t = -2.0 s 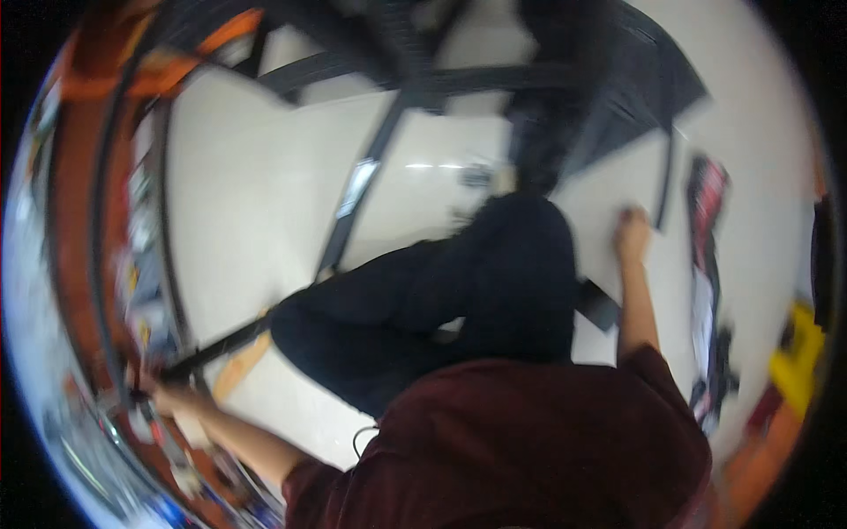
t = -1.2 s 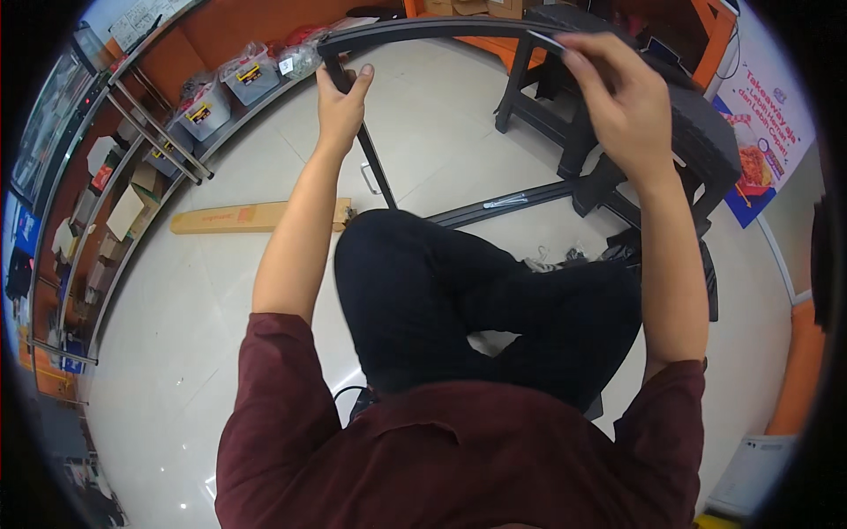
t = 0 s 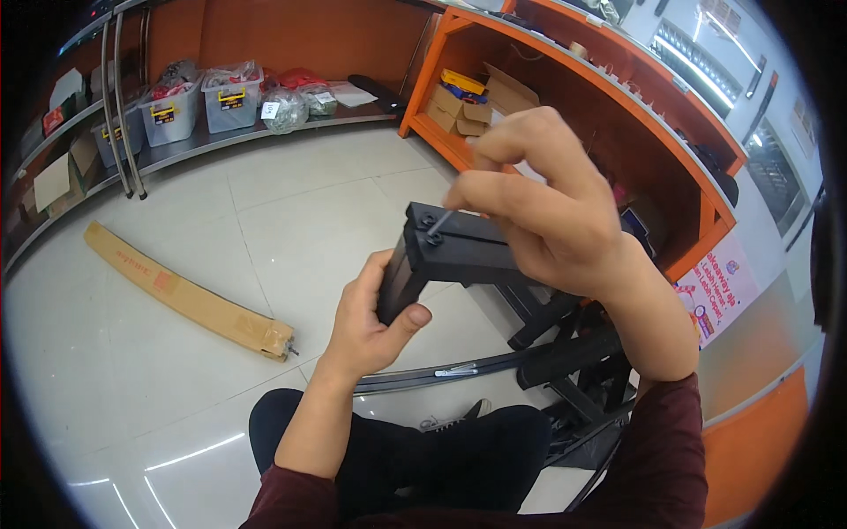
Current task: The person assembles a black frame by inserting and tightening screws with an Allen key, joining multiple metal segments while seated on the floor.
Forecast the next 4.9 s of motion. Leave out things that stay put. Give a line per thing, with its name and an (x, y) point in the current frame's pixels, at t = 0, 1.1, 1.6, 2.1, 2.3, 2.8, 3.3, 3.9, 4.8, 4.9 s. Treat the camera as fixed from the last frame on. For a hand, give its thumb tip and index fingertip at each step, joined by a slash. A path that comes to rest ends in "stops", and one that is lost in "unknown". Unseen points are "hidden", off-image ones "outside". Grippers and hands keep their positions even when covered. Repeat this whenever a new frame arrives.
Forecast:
black metal frame: (483, 254) (490, 223) (526, 235) (513, 248) (514, 243) stops
silver Allen key: (443, 220) hidden hidden (452, 196) (447, 200) (449, 198) (444, 196) stops
left hand: (436, 313)/(411, 258) (452, 287)/(421, 204) (458, 295)/(434, 216) (437, 297)/(412, 226) stops

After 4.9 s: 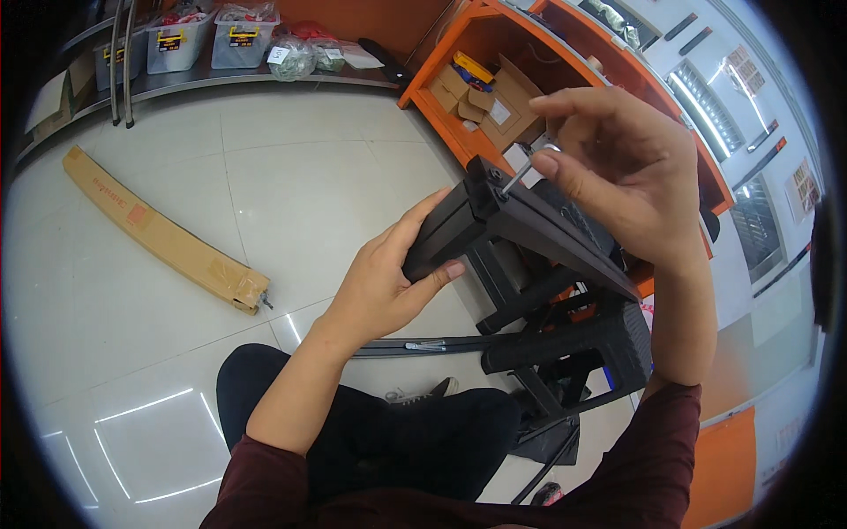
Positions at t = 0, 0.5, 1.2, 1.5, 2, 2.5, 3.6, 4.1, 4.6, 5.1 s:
black metal frame: (549, 229) (549, 230) (546, 229) (547, 230) (544, 246) (531, 234) (551, 237) (564, 239) stops
silver Allen key: (521, 171) (524, 177) (518, 180) (520, 174) (515, 194) (521, 178) (519, 181) (510, 190) stops
left hand: (463, 270)/(444, 194) (463, 270)/(445, 194) (460, 269)/(443, 193) (462, 270)/(445, 195) (459, 275)/(446, 196) (454, 271)/(437, 203) (460, 276)/(441, 199) (488, 280)/(448, 150) (529, 249)/(491, 190) (522, 227)/(489, 186)
right hand: (545, 170)/(546, 141) (548, 170)/(540, 146) (541, 170)/(575, 168) (539, 166)/(560, 145) (536, 174)/(550, 156) (536, 180)/(525, 135) (531, 173)/(539, 136) (530, 186)/(558, 161) (530, 175)/(573, 186) (532, 175)/(546, 157)

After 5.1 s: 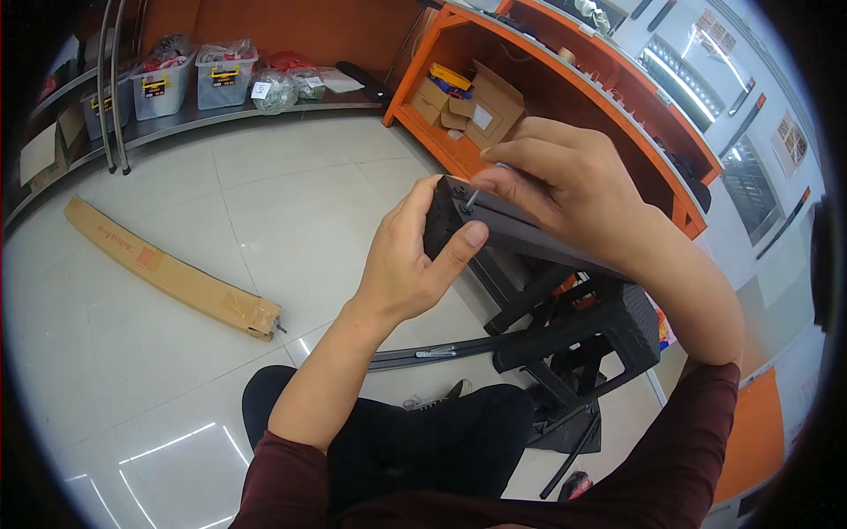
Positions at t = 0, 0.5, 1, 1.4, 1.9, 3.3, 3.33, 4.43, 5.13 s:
black metal frame: (529, 235) (534, 241) (530, 238) (528, 246) (533, 272) (511, 245) (510, 245) (498, 245) (507, 247)
silver Allen key: (474, 197) (477, 201) (526, 206) (546, 208) (571, 247) (532, 204) (534, 202) (483, 198) (484, 200)
left hand: (489, 229)/(461, 197) (491, 241)/(462, 198) (440, 213)/(451, 191) (383, 188)/(404, 174) (397, 212)/(409, 171) (458, 257)/(425, 173) (460, 258)/(425, 173) (475, 281)/(451, 200) (476, 283)/(451, 199)
right hand: (489, 185)/(502, 165) (513, 189)/(492, 166) (581, 166)/(581, 153) (545, 270)/(552, 228) (571, 307)/(576, 266) (527, 204)/(520, 197) (524, 199)/(517, 192) (492, 200)/(487, 193) (508, 191)/(497, 193)

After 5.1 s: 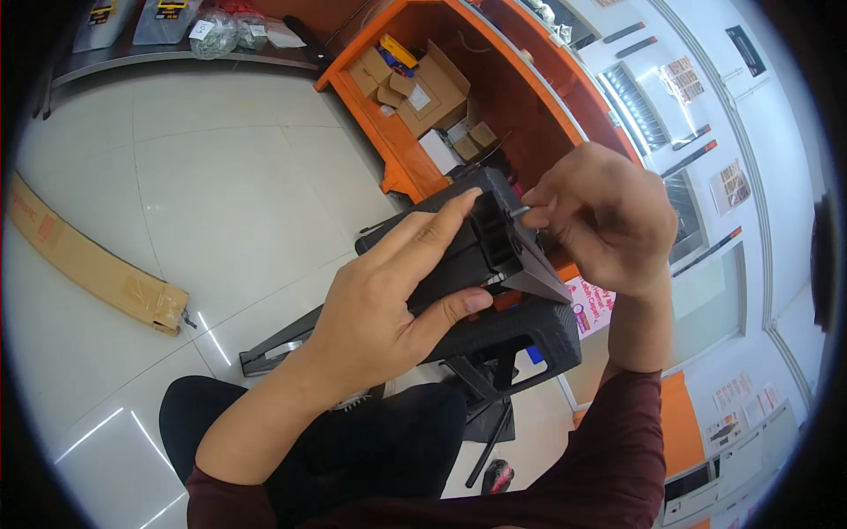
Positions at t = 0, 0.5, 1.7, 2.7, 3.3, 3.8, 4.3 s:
silver Allen key: (521, 210) (534, 223) (524, 216) (531, 217) (500, 178) (491, 168) (494, 186)
left hand: (485, 303)/(463, 196) (486, 292)/(459, 184) (481, 290)/(453, 194) (482, 283)/(453, 183) (482, 287)/(458, 191) (435, 278)/(431, 205) (423, 276)/(437, 204)
right hand: (546, 205)/(551, 210) (556, 248)/(557, 208) (518, 252)/(541, 230) (524, 275)/(553, 234) (463, 129)/(465, 132) (506, 214)/(463, 131) (495, 202)/(531, 191)

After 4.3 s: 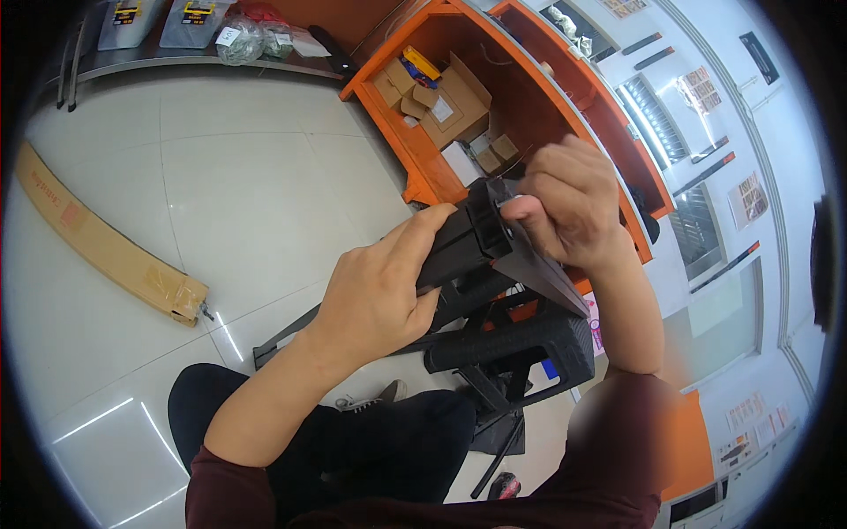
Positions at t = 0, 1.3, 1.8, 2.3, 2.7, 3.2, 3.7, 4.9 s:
black metal frame: (533, 264) (530, 257) (515, 250) (521, 255) (498, 233) (520, 235) (520, 227) (497, 224)
silver Allen key: (510, 198) (214, 245) stops
black metal rail: (498, 458) (498, 458) (498, 458) (498, 458) (498, 458) (498, 458) (490, 461) (475, 430)
left hand: (430, 276)/(444, 209) (454, 289)/(453, 212) (477, 216)/(459, 194) (418, 170)/(412, 157) (390, 134)/(399, 122) (450, 159)/(452, 160) (435, 129)/(421, 136) (421, 121)/(415, 138)
right hand: (496, 207)/(532, 198) (542, 282)/(524, 212) (520, 270)/(499, 205) (500, 270)/(528, 218) (502, 326)/(537, 322) (456, 452)/(464, 450) (449, 493)/(470, 496) (447, 442)/(457, 449)

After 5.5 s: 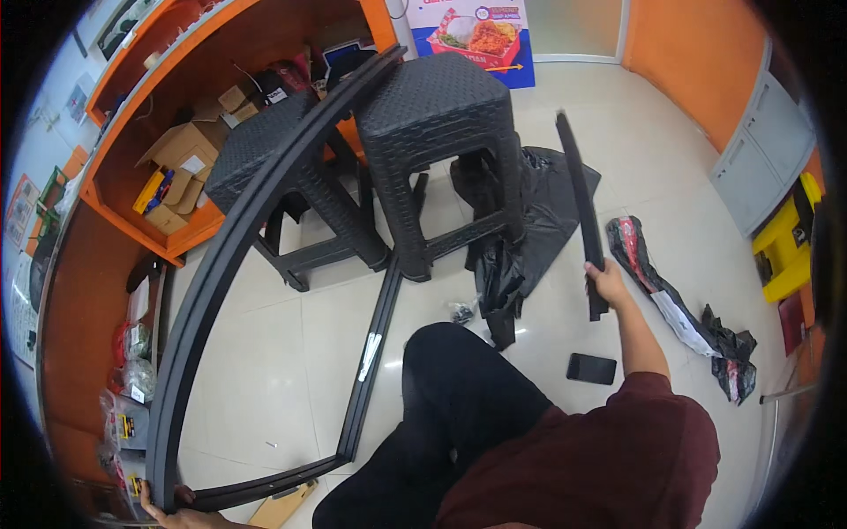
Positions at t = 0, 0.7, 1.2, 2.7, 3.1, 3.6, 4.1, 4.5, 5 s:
black metal frame: (228, 245) (226, 243) (224, 242) (224, 258) (225, 254) (221, 253) (226, 259) stops
black metal rail: (588, 212) (576, 112) (507, 79) (440, 76) (435, 69) (422, 70) (441, 63) (432, 63) (429, 80)
black metal rail: (581, 216) (570, 121) (503, 86) (436, 94) (431, 85) (420, 78) (439, 71) (433, 71) (429, 88)
right hand: (585, 264)/(588, 269) (670, 180)/(668, 164) (606, 118)/(600, 99) (494, 114)/(486, 96) (479, 100)/(477, 85) (452, 91)/(466, 80) (474, 75)/(489, 65) (472, 87)/(472, 65) (468, 89)/(476, 75)

